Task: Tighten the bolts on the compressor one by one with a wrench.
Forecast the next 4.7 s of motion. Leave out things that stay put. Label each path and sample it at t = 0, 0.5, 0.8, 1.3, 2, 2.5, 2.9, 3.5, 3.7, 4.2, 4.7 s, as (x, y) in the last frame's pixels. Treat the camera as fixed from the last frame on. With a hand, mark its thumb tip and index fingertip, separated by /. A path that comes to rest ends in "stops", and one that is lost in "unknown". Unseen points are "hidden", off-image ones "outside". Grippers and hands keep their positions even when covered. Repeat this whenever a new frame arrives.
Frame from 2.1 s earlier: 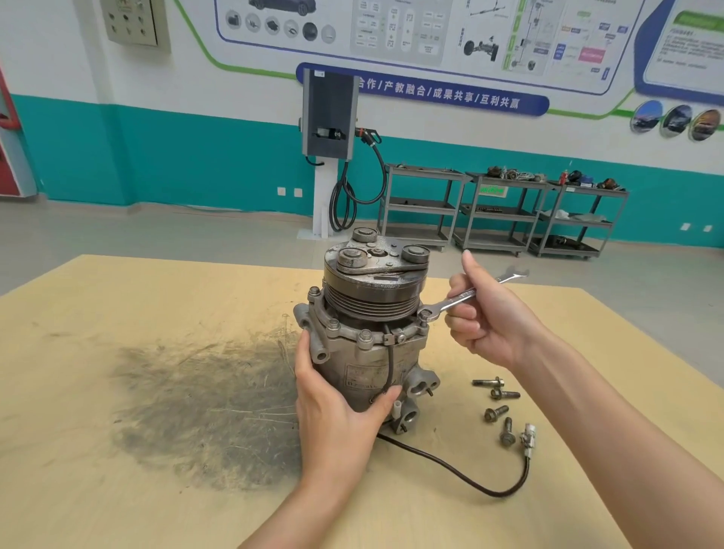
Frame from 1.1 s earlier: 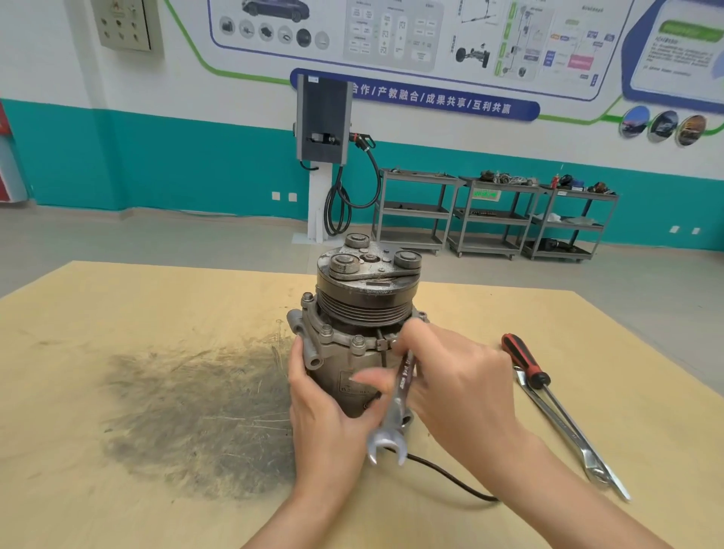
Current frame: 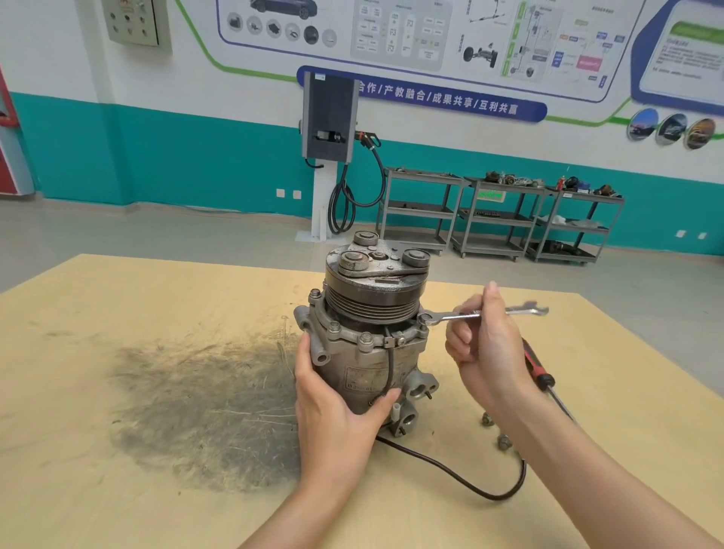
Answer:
silver open-end wrench: (483, 314) (463, 395) (557, 339) (489, 302) (514, 340) (545, 300) (472, 291) (456, 393) (495, 367) (493, 294) (495, 311)
right hand: (490, 283)/(463, 309) (420, 330)/(437, 360) (574, 284)/(494, 335) (494, 263)/(475, 295) (509, 295)/(471, 336) (545, 247)/(492, 304) (470, 254)/(460, 293) (431, 324)/(442, 360) (445, 311)/(464, 352) (496, 252)/(464, 299) (501, 279)/(465, 311)

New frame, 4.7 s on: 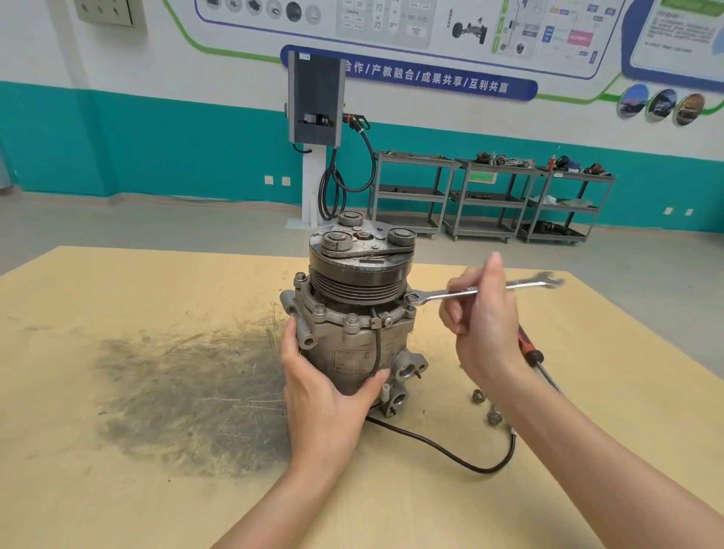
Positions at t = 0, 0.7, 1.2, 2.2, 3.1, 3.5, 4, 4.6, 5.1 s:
silver open-end wrench: (483, 289) (519, 286) (464, 272) (504, 271) (424, 344) (500, 275) (462, 269) (413, 344) (525, 407)
right hand: (489, 256)/(452, 290) (510, 231)/(462, 293) (455, 236)/(449, 278) (481, 234)/(459, 280) (395, 285)/(417, 321) (490, 229)/(455, 291) (448, 233)/(443, 283) (394, 279)/(410, 315) (480, 382)/(498, 387)

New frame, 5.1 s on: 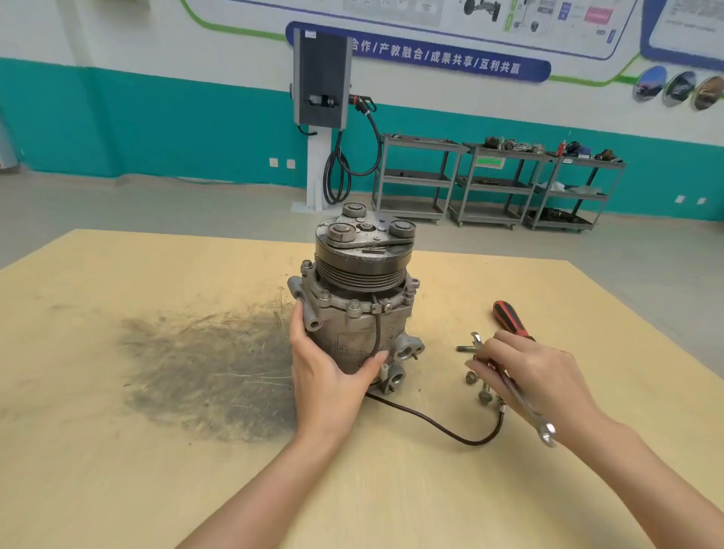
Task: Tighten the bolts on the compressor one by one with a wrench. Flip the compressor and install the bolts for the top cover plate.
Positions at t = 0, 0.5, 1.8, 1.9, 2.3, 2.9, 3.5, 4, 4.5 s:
grey metal compressor: (356, 303) (359, 296) (357, 303) (356, 303) (345, 301) (312, 303) (312, 293) (349, 293) (352, 308)
silver open-end wrench: (511, 387) (533, 421) (520, 412) stops
left hand: (386, 354)/(305, 296) (382, 361)/(303, 298) (424, 244)/(405, 231) (428, 246)/(406, 227) (393, 254)/(387, 221) (332, 243)/(330, 216) (309, 234)/(290, 190) (322, 250)/(311, 218) (290, 293)/(290, 256)
right hand: (473, 363)/(489, 368) (542, 427)/(519, 392) (405, 318)/(408, 321) (408, 320)/(403, 321) (426, 322)/(405, 323) (379, 306)/(356, 316) (381, 300)/(355, 310) (422, 295)/(395, 316) (434, 286)/(419, 313)

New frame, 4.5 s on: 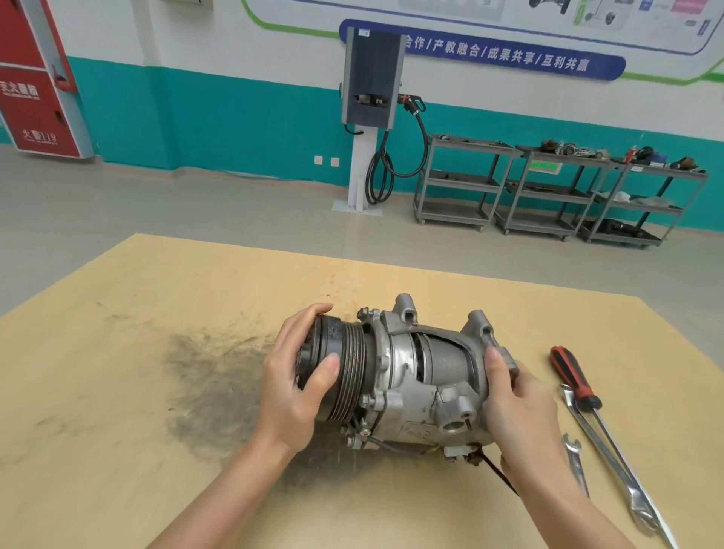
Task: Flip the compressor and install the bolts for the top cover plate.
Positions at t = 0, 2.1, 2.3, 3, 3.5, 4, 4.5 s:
grey metal compressor: (405, 379) (390, 424) (390, 424) (405, 391) (374, 383) (369, 384) (435, 377)
left hand: (337, 351)/(338, 303) (383, 480)/(425, 422) (470, 534)/(522, 449) (422, 360)/(358, 297) (426, 399)/(363, 319) (374, 379)/(367, 334) (388, 356)/(393, 318)
right hand: (493, 344)/(472, 369) outside outside (468, 351)/(438, 352) (440, 359)/(400, 368) (456, 360)/(419, 367) (529, 357)/(487, 363)

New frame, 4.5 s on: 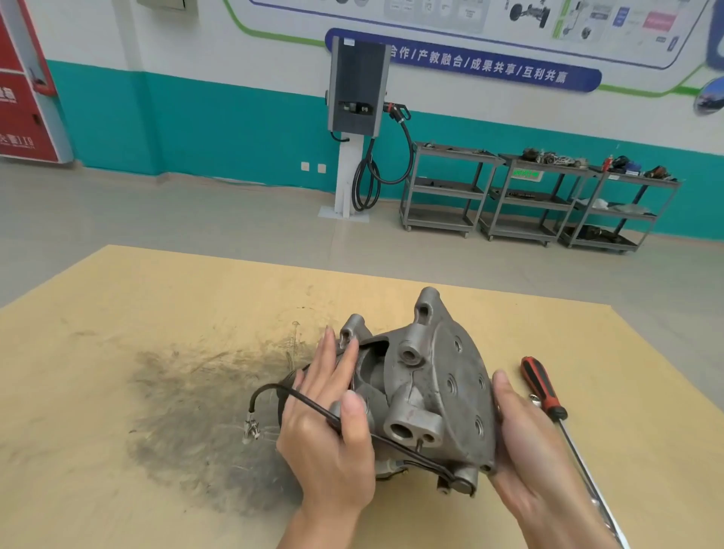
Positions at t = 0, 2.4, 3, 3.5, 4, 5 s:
grey metal compressor: (390, 396) (406, 361) (399, 362) (399, 362) (399, 362) (393, 366)
short steel flange bolt: (507, 471) (507, 471) (507, 471) (507, 471) (508, 469) (457, 299)
left hand: (343, 377)/(354, 337) (335, 377)/(344, 348) (316, 383)/(336, 345) unknown
right hand: (491, 371)/(451, 377) (463, 287)/(448, 281) (509, 313)/(483, 300) (487, 462)/(509, 475) (483, 457)/(508, 462) (456, 285)/(443, 276)

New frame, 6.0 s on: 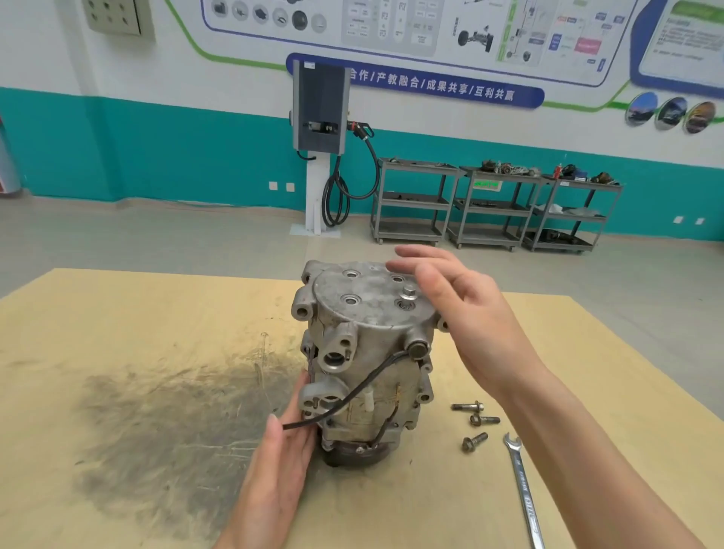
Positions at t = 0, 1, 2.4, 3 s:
left hand: (264, 403)/(291, 373) (278, 416)/(318, 383) (275, 415)/(319, 387) (274, 413)/(314, 380)
right hand: (400, 273)/(382, 273) (375, 281)/(398, 291) (389, 286)/(394, 293) (385, 282)/(394, 287)

